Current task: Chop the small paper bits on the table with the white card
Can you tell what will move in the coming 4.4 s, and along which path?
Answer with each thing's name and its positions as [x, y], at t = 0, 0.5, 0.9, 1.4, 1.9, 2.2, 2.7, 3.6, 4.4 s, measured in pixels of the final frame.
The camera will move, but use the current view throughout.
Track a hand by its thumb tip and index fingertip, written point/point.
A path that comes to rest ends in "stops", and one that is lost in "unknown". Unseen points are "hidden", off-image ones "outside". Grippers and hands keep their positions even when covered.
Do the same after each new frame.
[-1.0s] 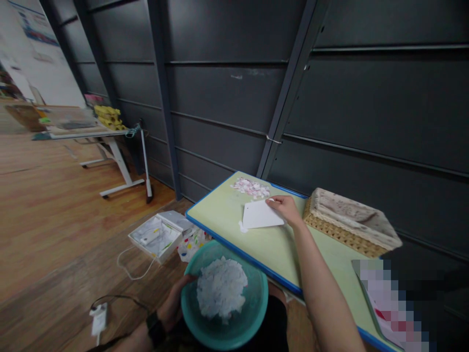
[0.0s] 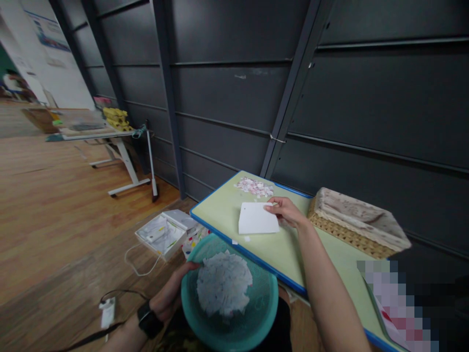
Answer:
white plastic card: [258, 218] [250, 229] [264, 212] [253, 211] [269, 208] [267, 207] [251, 221] [255, 223] [264, 211]
right hand: [265, 209]/[267, 209] [257, 218]/[261, 218] [271, 201]/[274, 203] [263, 201]/[262, 203] [279, 196]/[278, 197] [278, 195]/[277, 196] [257, 206]/[255, 207] [257, 208]/[257, 210] [273, 197]/[271, 198]

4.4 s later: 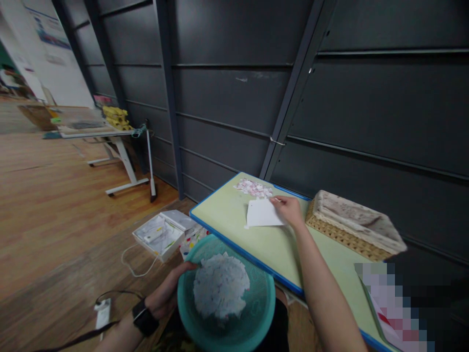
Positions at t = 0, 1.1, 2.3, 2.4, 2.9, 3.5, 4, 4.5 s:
white plastic card: [264, 212] [265, 198] [257, 218] [251, 224] [256, 207] [276, 194] [274, 196] [270, 199]
teal plastic basin with paper pulp: [226, 291] [226, 292] [226, 292] [227, 292] [226, 292] [226, 295] [224, 302] [223, 300]
left hand: [199, 266]/[205, 273] [199, 267]/[205, 273] [198, 267]/[205, 272] [199, 268]/[205, 272] [200, 268]/[205, 272] [203, 275]/[206, 278] [200, 283]/[208, 283] [200, 282]/[211, 284]
right hand: [272, 199]/[271, 200] [274, 196]/[276, 194] [263, 204]/[263, 206] [255, 208]/[256, 211] [268, 196]/[269, 199] [286, 195]/[288, 192] [282, 197]/[284, 194] [279, 198]/[280, 193]

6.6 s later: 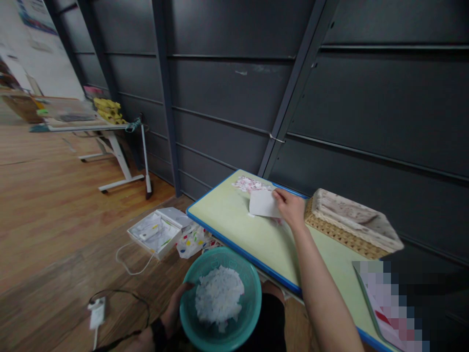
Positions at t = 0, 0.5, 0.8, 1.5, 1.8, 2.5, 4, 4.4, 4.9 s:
white plastic card: [264, 203] [266, 208] [258, 215] [266, 208] [265, 214] [267, 202] [254, 220] [257, 199] [276, 190]
left hand: [195, 283]/[205, 284] [195, 282]/[204, 282] [198, 275]/[208, 275] [198, 275]/[201, 280] [198, 273]/[201, 277] [198, 274]/[200, 280] [197, 271]/[200, 273] [197, 270]/[203, 272] [196, 274]/[202, 278]
right hand: [276, 194]/[274, 191] [277, 196]/[274, 195] [267, 200]/[264, 200] [276, 197]/[274, 197] [272, 201]/[269, 202] [280, 193]/[278, 193] [260, 207]/[258, 209] [271, 193]/[270, 194] [289, 189]/[289, 191]

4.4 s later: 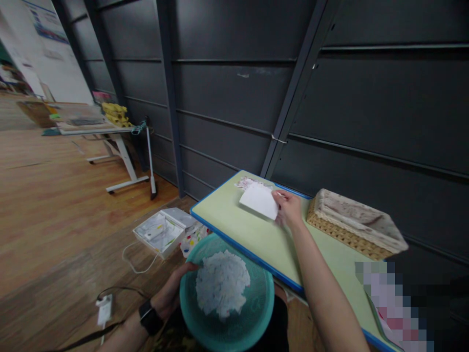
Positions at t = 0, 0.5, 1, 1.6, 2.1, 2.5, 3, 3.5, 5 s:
white plastic card: [259, 199] [278, 190] [268, 195] [265, 195] [265, 196] [264, 199] [265, 200] [262, 203] [263, 199]
teal plastic basin with paper pulp: [226, 290] [228, 294] [230, 302] stops
left hand: [201, 267]/[207, 270] [200, 271]/[206, 275] [205, 281]/[214, 279] [201, 277]/[212, 280] [201, 278]/[212, 281] [201, 279]/[212, 281] [203, 284]/[213, 286] stops
right hand: [274, 193]/[273, 194] [291, 190]/[292, 191] [276, 196]/[276, 197] [275, 196]/[275, 195] [276, 195]/[276, 194] [278, 193]/[276, 192] stops

